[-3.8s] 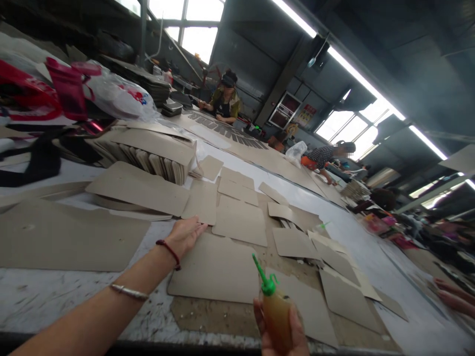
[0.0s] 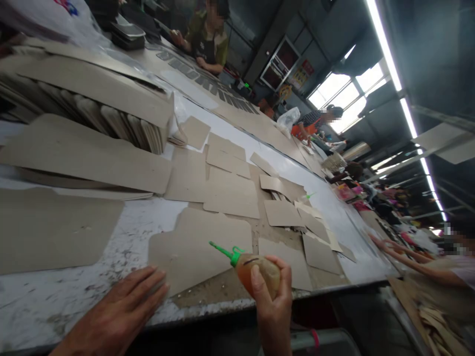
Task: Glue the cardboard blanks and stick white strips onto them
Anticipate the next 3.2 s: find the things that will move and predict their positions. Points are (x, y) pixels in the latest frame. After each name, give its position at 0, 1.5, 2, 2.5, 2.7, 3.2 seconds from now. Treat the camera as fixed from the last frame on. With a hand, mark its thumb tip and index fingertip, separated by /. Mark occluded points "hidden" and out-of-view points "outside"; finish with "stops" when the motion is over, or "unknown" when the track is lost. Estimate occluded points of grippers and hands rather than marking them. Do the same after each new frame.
glue bottle with green nozzle: (256, 274) (250, 254) (268, 249) (233, 257) (220, 257) (227, 254)
right hand: (259, 267)/(266, 262) (248, 251)/(255, 244) (266, 243)/(272, 240) (231, 253)/(240, 247) (218, 253)/(227, 245) (224, 250)/(233, 243)

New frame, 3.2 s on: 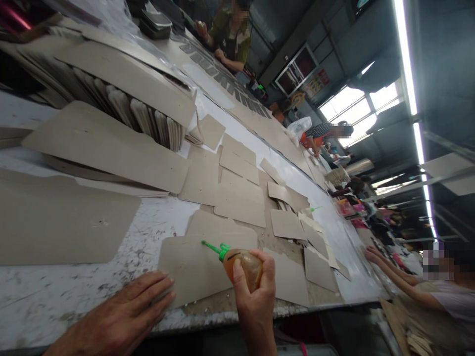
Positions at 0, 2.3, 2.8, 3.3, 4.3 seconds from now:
wide tabbed cardboard blank: (208, 257) (178, 310) (98, 224) outside outside
left hand: (154, 313)/(175, 297) (125, 288)/(143, 277) unknown

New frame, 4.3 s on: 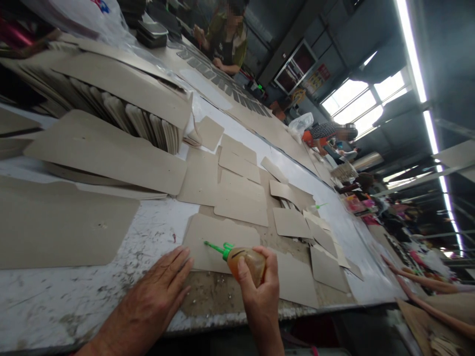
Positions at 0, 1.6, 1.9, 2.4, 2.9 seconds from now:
glue bottle with green nozzle: (246, 264) (284, 289) (272, 292) (226, 254) (250, 258)
left hand: (184, 285)/(192, 263) (169, 293)/(187, 274) (169, 296)/(190, 279) stops
right hand: (244, 258)/(252, 251) (285, 282)/(290, 279) (275, 284)/(279, 280) (224, 250)/(234, 242) (249, 253)/(257, 247)

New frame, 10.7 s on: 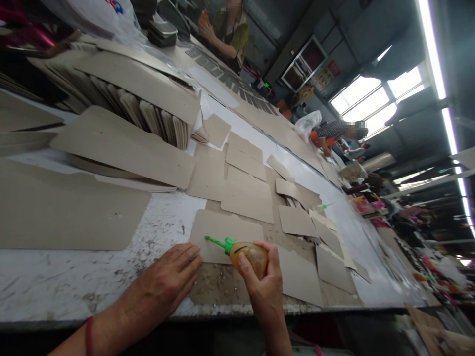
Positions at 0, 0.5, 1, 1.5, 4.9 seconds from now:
glue bottle with green nozzle: (249, 258) (244, 254) (245, 254) (259, 264) (292, 280)
left hand: (193, 271)/(204, 262) (193, 270)/(204, 262) (193, 269)/(205, 262) (192, 270)/(205, 261) (174, 284)/(194, 270)
right hand: (244, 255)/(254, 247) (241, 252)/(250, 245) (241, 250)/(250, 244) (256, 260)/(265, 253) (290, 275)/(297, 271)

